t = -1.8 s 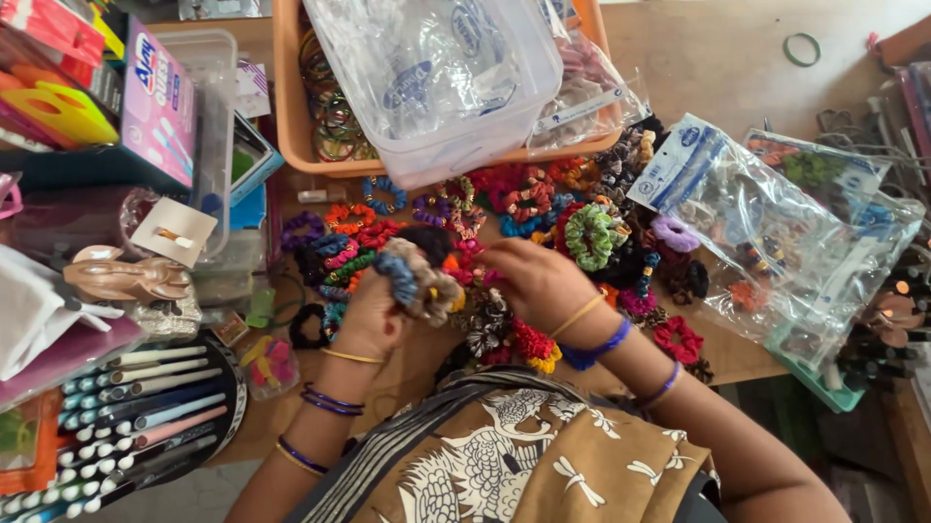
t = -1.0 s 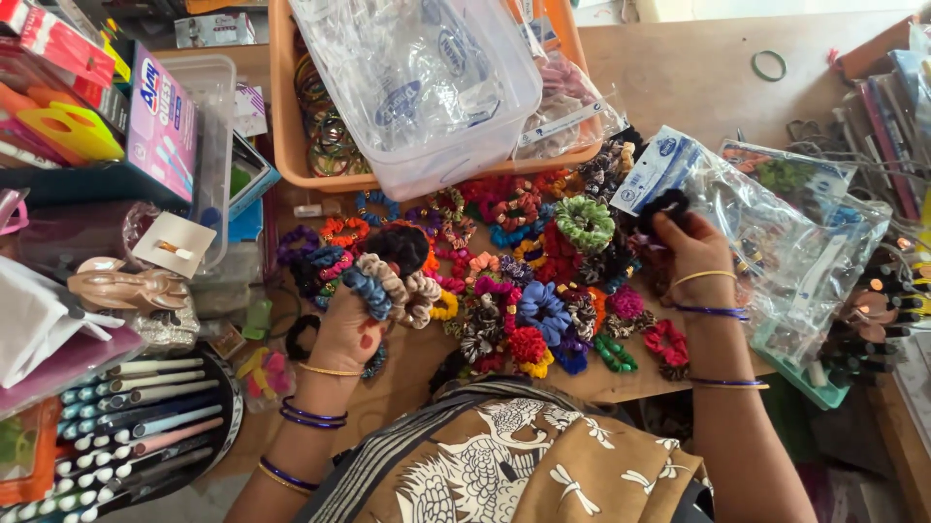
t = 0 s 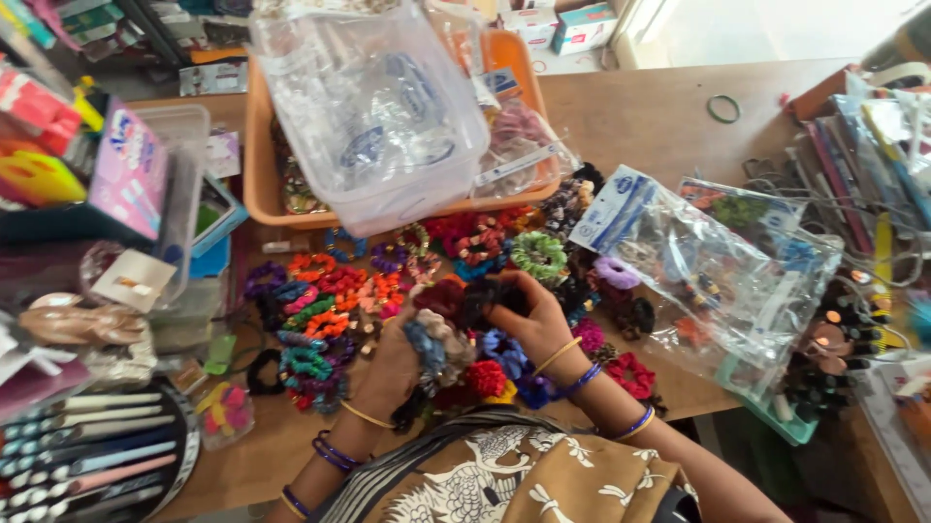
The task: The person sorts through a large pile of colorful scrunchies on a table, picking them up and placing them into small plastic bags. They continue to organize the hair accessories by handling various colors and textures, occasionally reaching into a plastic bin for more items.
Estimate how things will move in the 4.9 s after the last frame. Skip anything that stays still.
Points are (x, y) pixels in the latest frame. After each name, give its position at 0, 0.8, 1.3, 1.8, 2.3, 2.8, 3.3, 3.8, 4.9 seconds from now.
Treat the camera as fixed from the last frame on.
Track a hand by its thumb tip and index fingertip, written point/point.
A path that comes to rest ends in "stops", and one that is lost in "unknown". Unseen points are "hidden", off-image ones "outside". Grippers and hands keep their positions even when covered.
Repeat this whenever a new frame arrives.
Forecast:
bunch of multicolored satin scrunchies: (441, 327) (402, 317) (377, 291) (267, 295) (256, 395) (268, 321) (368, 302) (386, 305) (386, 302)
clear plastic bag with blue and white header: (681, 254) (657, 235) (673, 246) (560, 257) (384, 273) (468, 297) (489, 255) (487, 265) (480, 287)
black velvet scrunchie: (495, 299) (562, 265) stops
left hand: (416, 303)/(429, 319) (370, 301)/(373, 315) (336, 279)/(351, 301) (220, 303)/(221, 301) (154, 363)/(181, 360) (286, 298)/(302, 323) (361, 296)/(360, 302) (385, 317)/(385, 294) (379, 309)/(380, 299)
right hand: (487, 315)/(493, 289) (659, 222)/(675, 206) (771, 295)/(795, 291) unknown

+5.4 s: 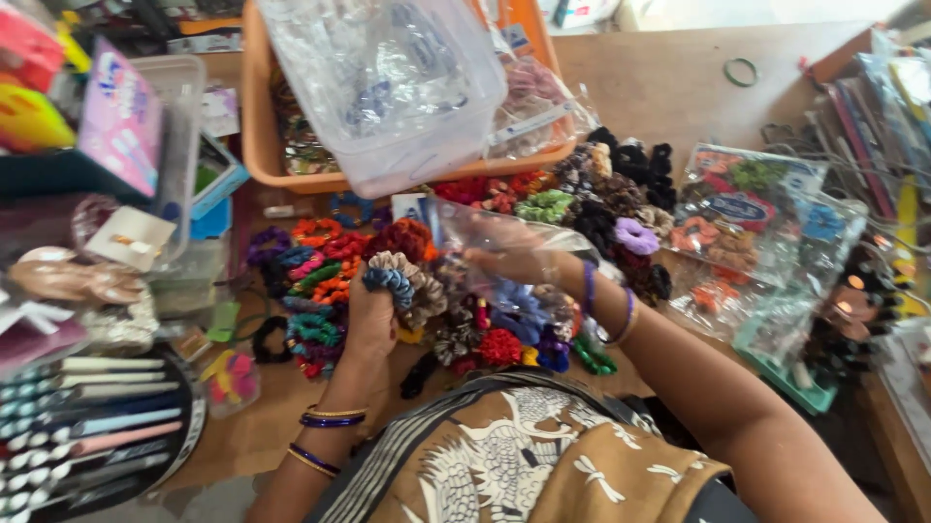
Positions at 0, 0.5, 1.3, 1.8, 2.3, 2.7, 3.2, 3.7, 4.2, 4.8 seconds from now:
bunch of multicolored satin scrunchies: (403, 273) (380, 268) (381, 259) (499, 277) (524, 272) (599, 238) (585, 245) (534, 278) (533, 280) (515, 279)
clear plastic bag with blue and white header: (495, 259) (486, 281) (447, 273) (447, 273) (447, 273) (474, 277) (456, 271) (430, 262) (436, 260) (399, 265)
left hand: (391, 265)/(390, 273) (364, 264)/(364, 265) (364, 258)/(361, 274) (495, 259)/(499, 244) (521, 277)/(510, 232) (551, 295)/(531, 251) (524, 289)/(514, 279) (499, 266)/(493, 264) (510, 271)/(503, 267) (493, 262)/(478, 253)
right hand: (467, 258)/(470, 241) (426, 332)/(414, 282) (632, 258)/(635, 229) (564, 268)/(518, 210) (524, 284)/(519, 233) (603, 224)/(601, 203) (591, 242)/(595, 209) (553, 299)/(540, 254) (577, 300)/(533, 281) (539, 283)/(519, 264)

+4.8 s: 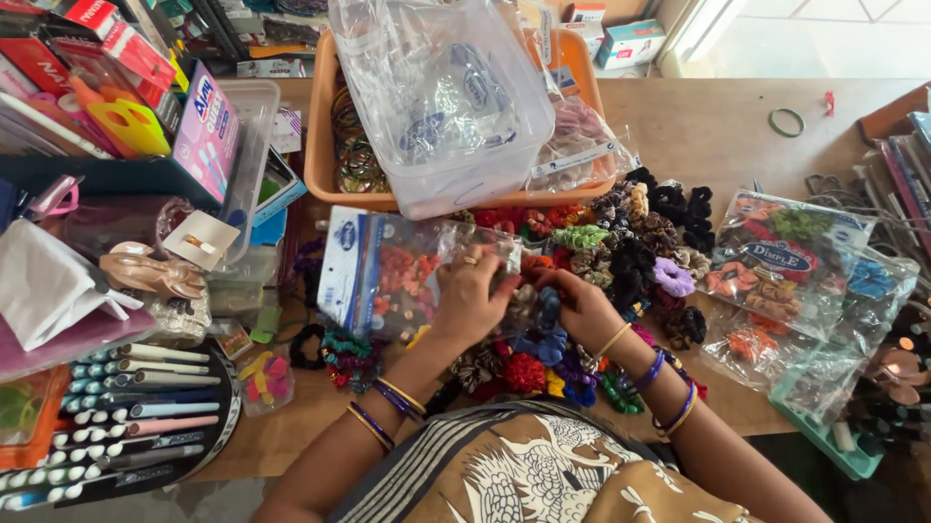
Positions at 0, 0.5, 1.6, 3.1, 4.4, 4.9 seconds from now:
bunch of multicolored satin scrunchies: (534, 298) (534, 286) (567, 235) (508, 297) (501, 304) (506, 307)
clear plastic bag with blue and white header: (425, 276) (433, 283) (516, 253) (502, 298) (494, 305) (498, 305)
left hand: (514, 280)/(500, 270) (501, 276)/(496, 274) (509, 250)/(502, 255) (495, 325)/(465, 261) (486, 308)/(453, 254) (489, 311)/(462, 253)
right hand: (557, 304)/(539, 284) (559, 302)/(546, 275) (629, 225)/(598, 196) (566, 303)/(547, 281) (543, 305)/(525, 286) (536, 290)/(525, 279)

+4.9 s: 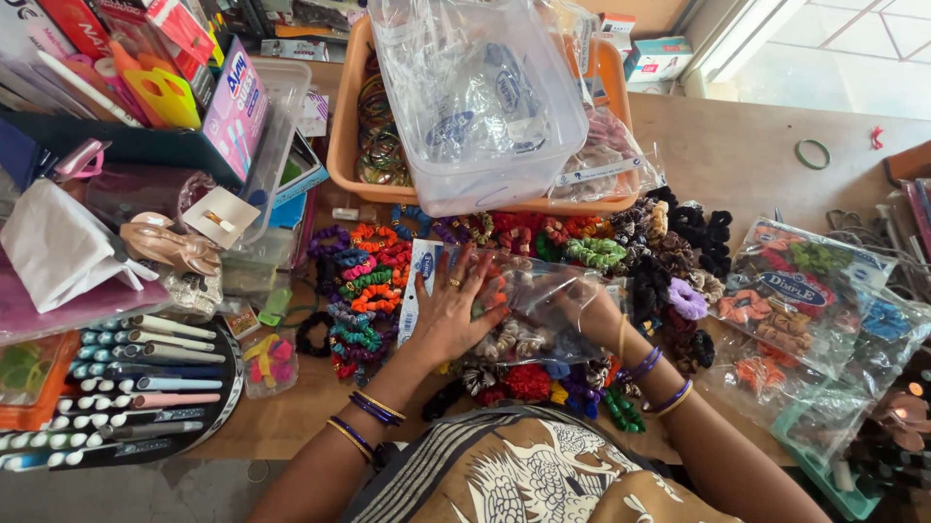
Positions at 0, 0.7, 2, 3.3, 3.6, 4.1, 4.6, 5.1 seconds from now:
bunch of multicolored satin scrunchies: (521, 311) (522, 311) (528, 308) hidden (595, 293) (578, 287) (550, 291) (789, 80)
clear plastic bag with blue and white header: (512, 308) (513, 302) (509, 304) (606, 272) (603, 273) (579, 293) (555, 296) (773, 92)
left hand: (504, 313)/(483, 253) (517, 322)/(492, 255) (538, 345)/(523, 269) (556, 310)/(575, 267) (575, 226)/(591, 216) (539, 351)/(538, 341) (517, 349)/(493, 339) (486, 292)/(480, 290)
right hand: (553, 297)/(541, 285) (526, 298)/(512, 263) (567, 317)/(560, 305) (712, 248)/(698, 209) (695, 231)/(692, 205) (643, 344)/(636, 334) (604, 340)/(601, 324) (770, 147)/(799, 101)

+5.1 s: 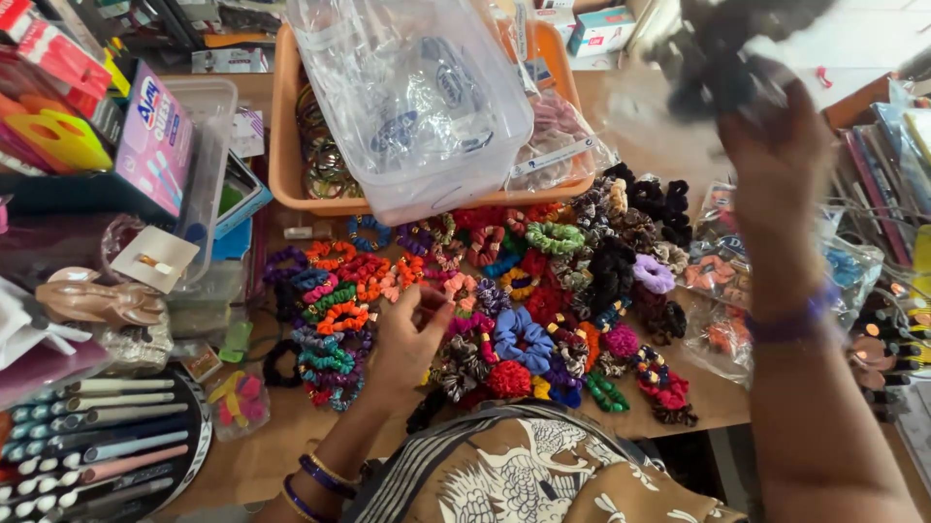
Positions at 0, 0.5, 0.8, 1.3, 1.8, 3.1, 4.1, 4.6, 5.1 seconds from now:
bunch of multicolored satin scrunchies: (727, 51) (548, 120) stops
clear plastic bag with blue and white header: (713, 65) (548, 124) (552, 116) stops
large cornflower blue scrunchie: (521, 338) (521, 338) (521, 338) (548, 338) (492, 293) (464, 281) stops
bunch of black scrunchies: hidden hidden hidden hidden hidden (512, 296) (535, 295) (509, 293) (503, 295)
left hand: (453, 308)/(447, 305) (438, 313)/(436, 313) (451, 318)/(448, 313) (546, 381)/(560, 346) (478, 311)/(476, 301) (507, 294)/(509, 268) (511, 288)/(512, 278) (511, 305)/(506, 279) (509, 303)/(505, 280)
right hand: (719, 121)/(742, 69) (581, 120)/(597, 95) (643, 192)/(656, 176) (677, 297)/(685, 268) (650, 300)/(651, 278) (613, 262)/(619, 249) (542, 301)/(557, 274) (536, 305)/(540, 288) (559, 290)/(559, 275)

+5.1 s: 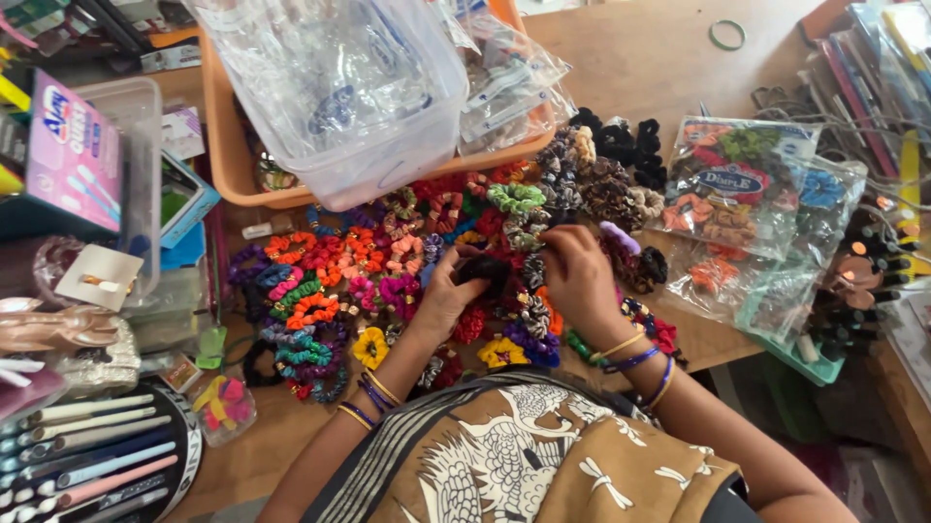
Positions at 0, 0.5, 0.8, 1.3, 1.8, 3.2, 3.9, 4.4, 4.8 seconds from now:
bunch of black scrunchies: (482, 272) (480, 280) (476, 282) (483, 289) (484, 287) (490, 298) (490, 293) (505, 288) (488, 308)
left hand: (489, 279)/(482, 256) (490, 281)/(489, 265) (488, 277)/(482, 262) (491, 287)/(497, 270) (488, 289)/(485, 266) (491, 295)/(498, 274) (489, 291)/(492, 272) (500, 280)/(505, 260) (481, 304)/(489, 283)
right hand: (536, 260)/(534, 245) (555, 254)/(548, 225) (537, 254)/(536, 234) (515, 271)/(510, 256) (645, 186)/(643, 158) (506, 262)/(507, 259) (630, 180)/(631, 174) (559, 278)/(552, 266) (532, 286)/(518, 279)

